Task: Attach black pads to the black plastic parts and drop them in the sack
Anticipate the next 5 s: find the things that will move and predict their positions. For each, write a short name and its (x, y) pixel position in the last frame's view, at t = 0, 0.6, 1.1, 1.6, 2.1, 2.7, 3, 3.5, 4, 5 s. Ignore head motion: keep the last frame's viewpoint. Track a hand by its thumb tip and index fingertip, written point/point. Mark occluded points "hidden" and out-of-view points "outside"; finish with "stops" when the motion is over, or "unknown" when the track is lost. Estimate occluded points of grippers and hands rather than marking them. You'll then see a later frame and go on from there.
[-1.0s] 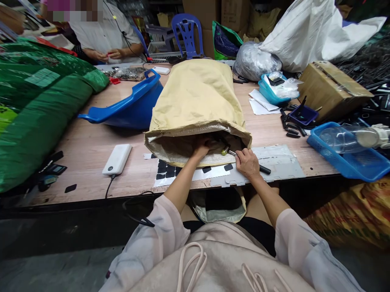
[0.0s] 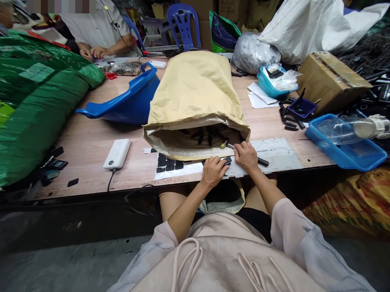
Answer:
small hammer with black handle: (244, 153) (243, 154) (237, 173) (241, 173) (249, 155) (249, 156) (248, 156) (248, 156) (248, 156) (237, 173)
black plastic part: (224, 162) (216, 163) (216, 161) (216, 161) (217, 162) (228, 188) (219, 195) hidden hidden hidden
left hand: (228, 166)/(226, 163) (219, 164)/(218, 161) (219, 163)/(218, 159) (218, 162)/(218, 159) (217, 163)/(218, 159) (227, 190)/(228, 185) (221, 200)/(222, 197) (203, 140)/(202, 138) (217, 165)/(215, 162) (217, 165)/(216, 161)
right hand: (235, 149)/(235, 147) (236, 149)/(233, 146) (231, 167)/(224, 158) (233, 168)/(227, 160) (239, 149)/(236, 145) (239, 150)/(237, 147) (238, 150)/(237, 147) (239, 150)/(237, 147) (238, 150)/(237, 147) (229, 169)/(221, 161)

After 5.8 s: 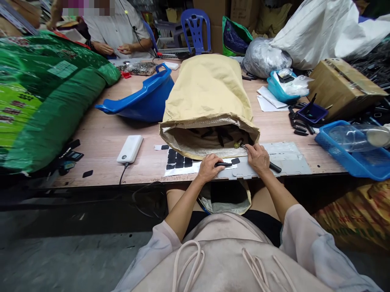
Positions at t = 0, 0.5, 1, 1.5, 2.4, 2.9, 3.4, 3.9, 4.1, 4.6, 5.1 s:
small hammer with black handle: (258, 157) (258, 157) (256, 157) (257, 157) (244, 172) (246, 172) (258, 157) stops
black plastic part: (224, 165) (234, 198) hidden hidden hidden hidden hidden hidden hidden hidden hidden
black plastic part: hidden hidden hidden (222, 156) (222, 160) (222, 160) (223, 161) (235, 197) (231, 198) hidden hidden
left hand: (223, 165)/(223, 162) (234, 200)/(235, 196) (217, 139)/(216, 136) (223, 156)/(223, 154) (225, 162)/(225, 159) (225, 162)/(226, 158) (225, 163)/(225, 159) (237, 197)/(237, 193) (232, 202)/(232, 198) unknown
right hand: (249, 150)/(245, 145) (247, 151)/(246, 146) (247, 151)/(246, 147) (247, 151)/(246, 147) (237, 165)/(232, 157) (239, 167)/(233, 160) (250, 149)/(245, 143) (248, 151)/(245, 144) stops

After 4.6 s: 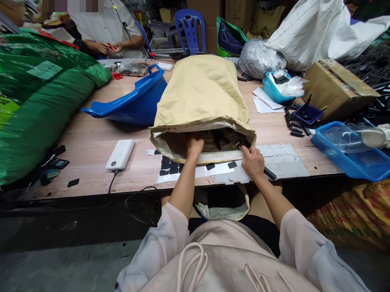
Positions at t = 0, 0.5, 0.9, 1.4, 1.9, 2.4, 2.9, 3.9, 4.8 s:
small hammer with black handle: (254, 160) (254, 159) (254, 160) (242, 175) (243, 176) (253, 160) (254, 160) (254, 159) (247, 164)
black plastic part: hidden hidden (219, 164) (219, 164) (219, 163) (219, 163) (227, 182) hidden hidden
right hand: (245, 154)/(242, 146) (244, 155)/(242, 147) (245, 153)/(242, 146) (236, 167)/(231, 159) (236, 171)/(229, 162) (245, 153)/(241, 147) (245, 153)/(241, 147) (245, 153)/(241, 146) (240, 158)/(236, 151)

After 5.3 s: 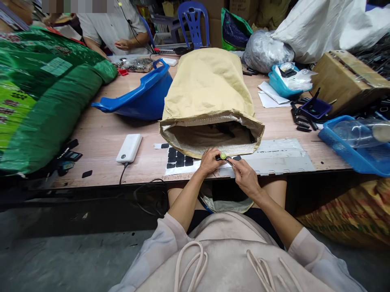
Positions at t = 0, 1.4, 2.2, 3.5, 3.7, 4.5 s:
small hammer with black handle: (242, 173) (261, 155) (260, 155) (257, 155) (245, 169) (250, 169)
black plastic part: (222, 158) (237, 198) hidden hidden hidden hidden
left hand: (226, 160)/(223, 159) (239, 198)/(238, 195) (232, 141)/(237, 139) (225, 159)/(226, 154) stops
right hand: (235, 165)/(228, 158) (251, 148)/(247, 142) (250, 149)/(247, 142) (250, 150)/(246, 143) (238, 160)/(232, 153) (244, 161)/(238, 153)

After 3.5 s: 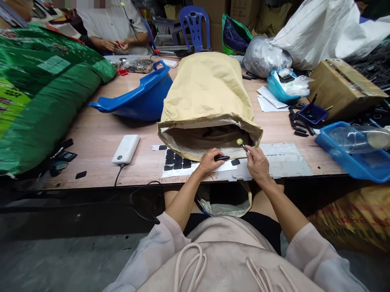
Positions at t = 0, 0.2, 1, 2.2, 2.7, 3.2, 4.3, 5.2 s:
small hammer with black handle: (254, 159) (242, 172) (247, 173) (253, 156) (254, 157) (253, 157) (242, 173) (253, 159)
right hand: (248, 153)/(243, 146) (236, 164)/(230, 156) (241, 164)/(236, 156) (244, 151)/(241, 145) (244, 151)/(240, 145) (244, 151)/(240, 145) (235, 166)/(229, 158) (246, 153)/(240, 146)

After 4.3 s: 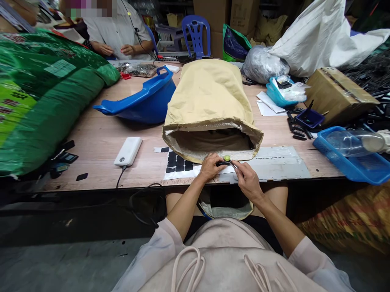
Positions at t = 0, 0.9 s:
small hammer with black handle: (244, 175) (253, 161)
right hand: (237, 169)/(231, 160) (247, 156)/(241, 149)

